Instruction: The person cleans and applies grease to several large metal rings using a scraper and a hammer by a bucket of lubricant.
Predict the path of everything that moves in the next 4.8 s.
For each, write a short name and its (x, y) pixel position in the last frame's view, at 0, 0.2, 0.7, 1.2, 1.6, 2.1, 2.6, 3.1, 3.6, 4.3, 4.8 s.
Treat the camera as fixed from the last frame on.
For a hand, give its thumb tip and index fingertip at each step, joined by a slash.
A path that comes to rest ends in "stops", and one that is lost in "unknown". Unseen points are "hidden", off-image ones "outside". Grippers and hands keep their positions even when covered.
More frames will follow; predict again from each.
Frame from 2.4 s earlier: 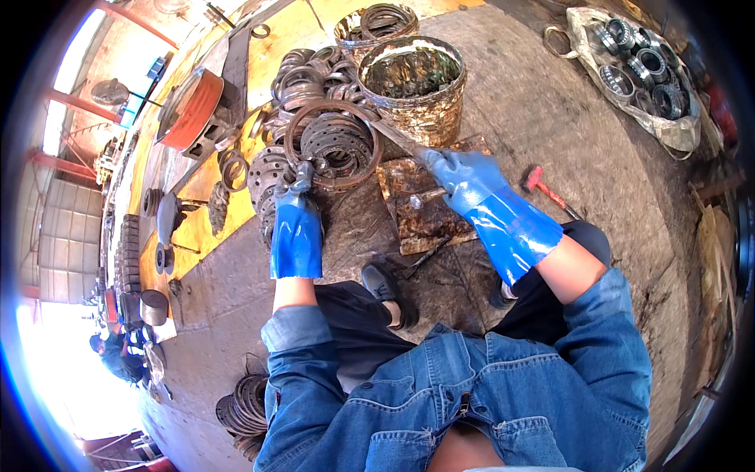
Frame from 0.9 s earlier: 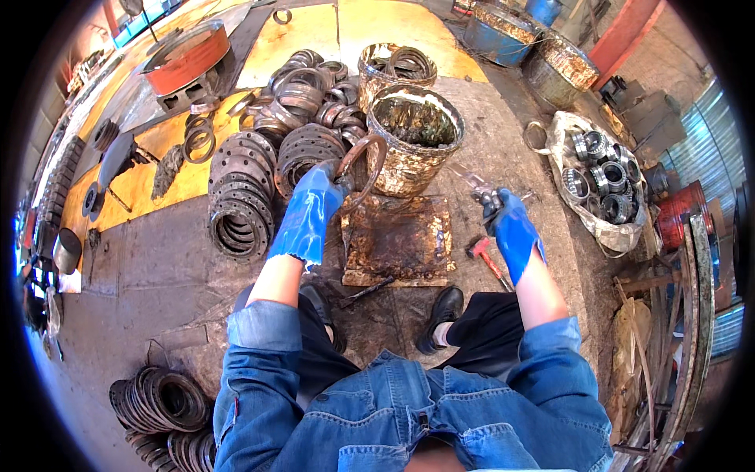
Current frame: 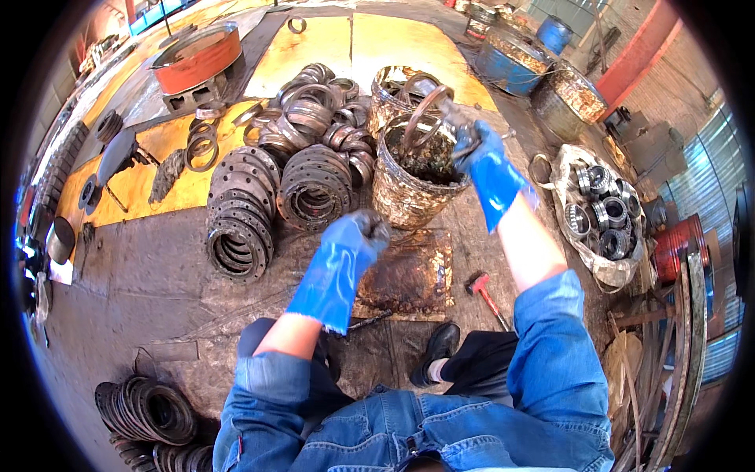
large thin rusty metal ring: (426, 118) (447, 83) (437, 93) stops
long flat metal scraper: (458, 120) (467, 83) (475, 96) (453, 199) (407, 226) (424, 247) (412, 207) (365, 251) (416, 215) (376, 246) (409, 224)
left hand: (387, 232)/(387, 228) (398, 258)/(392, 246) (401, 248)/(395, 233) (370, 178)/(393, 169) (369, 190)/(397, 175) (345, 165)/(388, 151) unknown
right hand: (480, 120)/(479, 126) (473, 81)/(472, 86) (501, 96)/(488, 95) (487, 223)/(468, 217) (433, 275)/(418, 241) (433, 270)/(425, 236) (437, 236)/(418, 219) (396, 300)/(384, 261) (424, 258)/(421, 222) (403, 285)/(391, 260) (422, 279)/(419, 242)

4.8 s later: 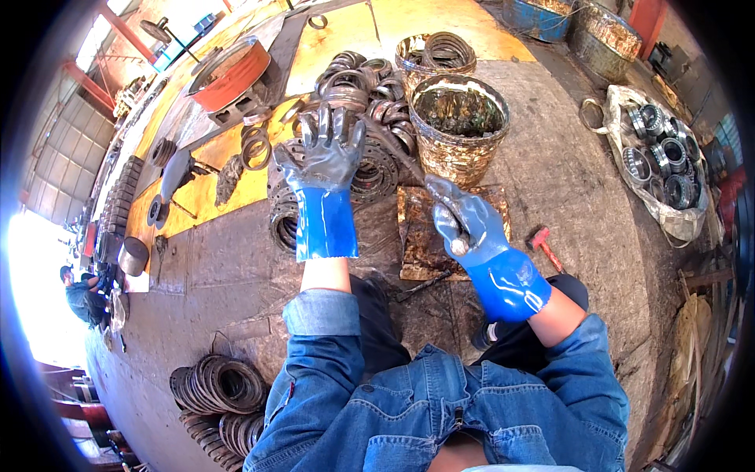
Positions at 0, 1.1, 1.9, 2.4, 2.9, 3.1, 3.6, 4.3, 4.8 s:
long flat metal scraper: (415, 171) (411, 180) (413, 170) (411, 176) (403, 205) (398, 203) (406, 177) (402, 219) (397, 204)
right hand: (439, 222)/(429, 186) (442, 224)/(423, 187) (444, 224)/(429, 176) (441, 228)/(429, 181) (451, 234)/(429, 204) (447, 241)/(424, 209) (444, 222)/(428, 187) (451, 250)/(427, 221) (437, 241)/(417, 212)

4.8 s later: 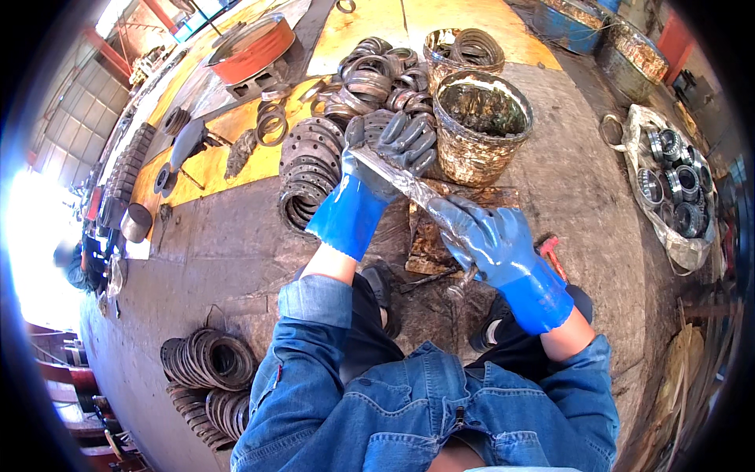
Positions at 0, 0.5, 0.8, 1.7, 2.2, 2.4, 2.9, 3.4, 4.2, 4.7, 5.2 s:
long flat metal scraper: (419, 192) (425, 179) (465, 163) (448, 174) (464, 159) (473, 149) (450, 180) (451, 168) (453, 177) (491, 153) (528, 135)
right hand: (454, 235)/(439, 203) (462, 229)/(454, 185) (492, 213)/(486, 172) (487, 229)/(472, 181) (494, 183)/(486, 177) (509, 169)/(496, 171) (491, 225)/(471, 185) (482, 223)/(471, 181) (490, 225)/(482, 188) (511, 171)/(505, 165) (541, 138)/(538, 144)

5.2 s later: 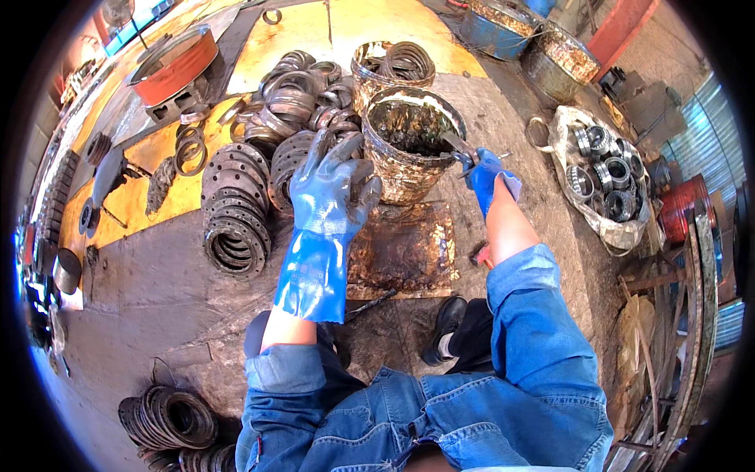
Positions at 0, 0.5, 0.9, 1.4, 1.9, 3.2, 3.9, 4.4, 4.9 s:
long flat metal scraper: (465, 150) (509, 178) (433, 174) (415, 215) (444, 186) (369, 233) (393, 210) (393, 214) (406, 198)
left hand: (375, 180)/(373, 171) (387, 202)/(385, 195) (397, 243)/(392, 235) (381, 252)/(364, 250) (282, 162)/(315, 143) (249, 161)/(304, 128) unknown
right hand: (479, 153)/(476, 159) (525, 168)/(519, 173) (489, 195)/(478, 197) (461, 229)/(449, 224) (459, 213)/(451, 198) (412, 274)/(401, 227) (423, 261)/(410, 214) (428, 277)/(415, 223) (441, 250)/(426, 213)

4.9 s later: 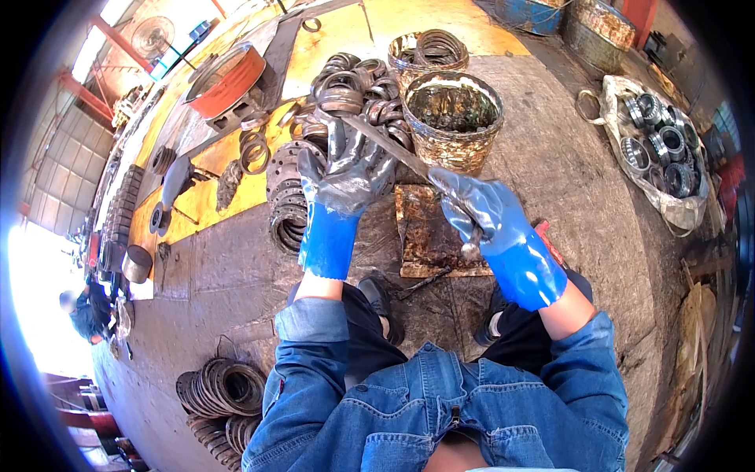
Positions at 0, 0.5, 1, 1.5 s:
long flat metal scraper: (413, 163) (409, 203) (401, 203) (399, 220)
left hand: (304, 149)/(343, 118) (306, 146)/(345, 119) (324, 159)/(367, 141) (313, 147)/(354, 129)
right hand: (450, 208)/(436, 175) (455, 233)/(433, 205) (449, 233)/(425, 206) (443, 243)/(415, 220)

